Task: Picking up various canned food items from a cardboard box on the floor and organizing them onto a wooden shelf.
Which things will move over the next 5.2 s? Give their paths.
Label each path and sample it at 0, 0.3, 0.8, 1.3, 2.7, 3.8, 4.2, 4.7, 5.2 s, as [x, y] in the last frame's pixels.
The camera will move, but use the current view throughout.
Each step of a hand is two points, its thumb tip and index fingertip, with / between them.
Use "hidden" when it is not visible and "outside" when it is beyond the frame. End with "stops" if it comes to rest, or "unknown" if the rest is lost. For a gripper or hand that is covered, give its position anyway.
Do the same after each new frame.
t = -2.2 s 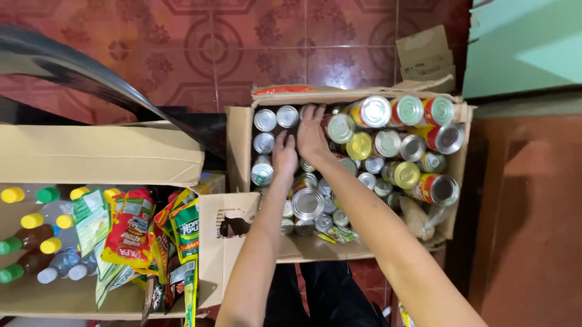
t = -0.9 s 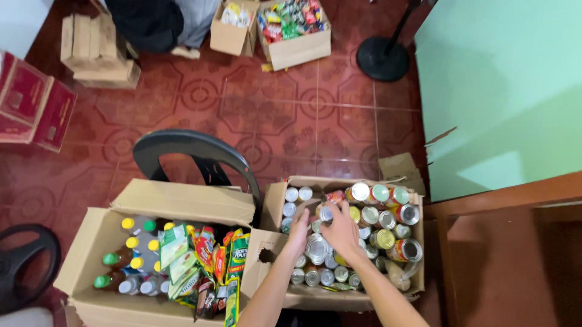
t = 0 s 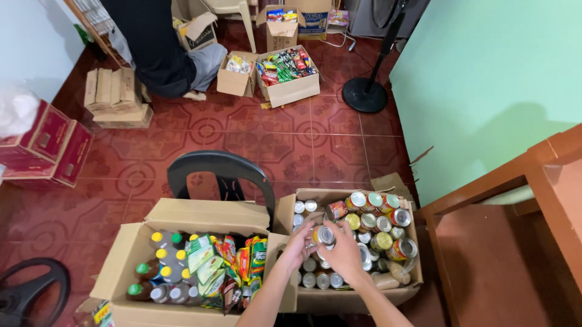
yellow Argentina meat can: [323, 236] [326, 218] [338, 217] [339, 216] outside outside hidden hidden hidden
left hand: [309, 224]/[315, 222] [312, 211]/[323, 208] [323, 209]/[336, 211] [323, 209]/[335, 211] outside outside unknown
right hand: [320, 245]/[326, 222] [322, 228]/[333, 203] [330, 228]/[344, 210] [331, 230]/[344, 208] outside outside unknown

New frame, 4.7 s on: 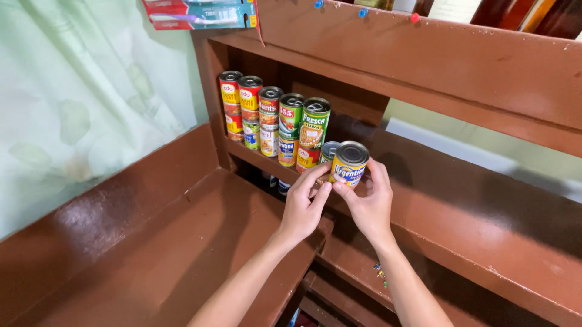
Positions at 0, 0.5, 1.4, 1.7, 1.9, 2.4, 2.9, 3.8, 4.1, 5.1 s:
yellow Argentina meat can: [348, 165] [348, 138] [347, 137] [346, 138] [346, 137] [355, 141] [347, 140] [349, 141] [348, 136] hidden
left hand: [329, 184]/[328, 164] [333, 175]/[331, 149] [336, 191]/[326, 159] [337, 195]/[327, 161] [336, 199]/[328, 166] [329, 206]/[329, 171] [329, 202]/[330, 170] [331, 204]/[328, 173] [327, 203]/[320, 175] outside
right hand: [335, 184]/[357, 156] [349, 148]/[364, 131] [336, 151]/[358, 136] [333, 153]/[355, 139] [332, 160]/[354, 143] [338, 161]/[358, 146] [333, 162]/[353, 145] [334, 165]/[357, 147] [345, 173]/[367, 158] outside

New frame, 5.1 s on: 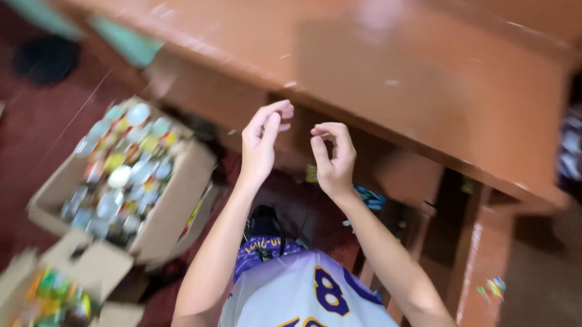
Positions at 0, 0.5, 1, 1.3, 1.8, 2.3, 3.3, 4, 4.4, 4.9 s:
yellow Argentina meat can: hidden [42, 204] [42, 204] [42, 204] [42, 204] [42, 204] [42, 204] [45, 178] [42, 184] outside
red can with dull gold lid: hidden [89, 190] [89, 190] [89, 190] [89, 190] [89, 190] [56, 165] hidden hidden hidden
left hand: [276, 114]/[286, 102] [85, 201]/[94, 187] [81, 222]/[90, 211] [85, 219]/[93, 209] [92, 213]/[96, 207] [95, 187]/[94, 183] [99, 186]/[94, 180] [101, 194]/[109, 197] [93, 193]/[104, 198] [84, 195]/[94, 200]
right hand: [316, 137]/[318, 128] [142, 186]/[141, 183] [118, 200]/[120, 199] [116, 195]/[119, 194] [128, 186]/[133, 187] [122, 167]/[127, 167] [99, 169]/[97, 167] [104, 191]/[97, 177] [104, 192]/[106, 186] [78, 193]/[77, 184]

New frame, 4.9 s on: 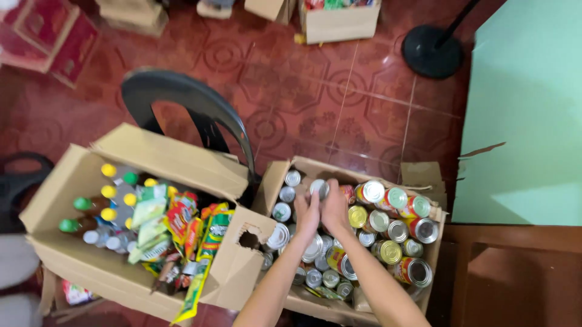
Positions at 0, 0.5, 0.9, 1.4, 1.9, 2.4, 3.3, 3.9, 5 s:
yellow Argentina meat can: [319, 190] [335, 221] [350, 235] [395, 269] [455, 315] outside outside outside hidden
left hand: [316, 193]/[311, 194] [330, 247]/[320, 238] [334, 267]/[337, 259] [361, 298]/[385, 300] outside outside unknown
right hand: [318, 194]/[326, 184] [331, 273]/[344, 249] [350, 306]/[368, 275] outside/[434, 317] outside outside outside unknown

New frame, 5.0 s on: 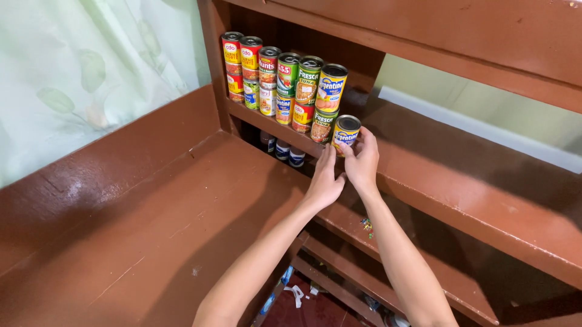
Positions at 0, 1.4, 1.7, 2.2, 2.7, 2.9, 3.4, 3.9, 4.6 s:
yellow Argentina meat can: [345, 135] [333, 168] [333, 168] hidden hidden hidden hidden hidden hidden
left hand: [344, 175]/[330, 144] [203, 210]/[191, 190] [115, 299]/[92, 287] outside outside outside outside outside outside
right hand: [343, 143]/[359, 127] [190, 238]/[179, 239] [153, 298]/[143, 294] outside outside outside outside outside outside

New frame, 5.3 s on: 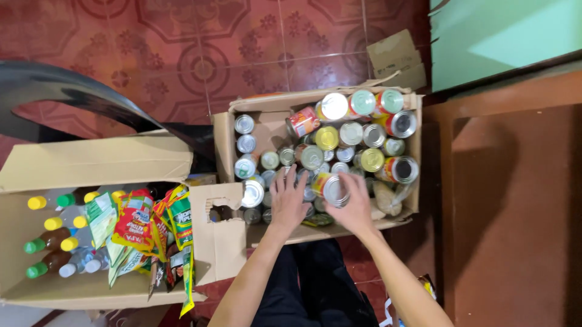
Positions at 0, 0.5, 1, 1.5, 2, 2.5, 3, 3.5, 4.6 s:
red and yellow can with silver lid: [331, 188] [282, 120] [277, 101] [275, 105] [273, 110] stops
large can with wide silver lid: [308, 215] [302, 170] [288, 142] [271, 99] [272, 75] [277, 93] stops
red can with dull gold lid: [310, 156] [308, 142] [305, 130] [304, 120] [292, 108] [302, 122] [309, 136] stops
small yellow-labeled can: hidden hidden hidden [286, 145] [286, 145] [286, 145] [286, 145] [291, 154] [263, 151]
left hand: [307, 206]/[305, 172] [306, 188]/[299, 156] [298, 166]/[285, 131] [278, 121]/[263, 83] [278, 105]/[257, 64] [304, 157]/[303, 135] [290, 174]/[289, 148] [290, 182]/[286, 150] [296, 174]/[264, 159]
right hand: [326, 202]/[339, 172] [296, 136]/[279, 111] [290, 116]/[270, 95] [298, 125]/[308, 106] [297, 127]/[293, 96] [310, 143]/[310, 115] [299, 191]/[297, 162] [296, 166]/[293, 156] [269, 162]/[269, 143]

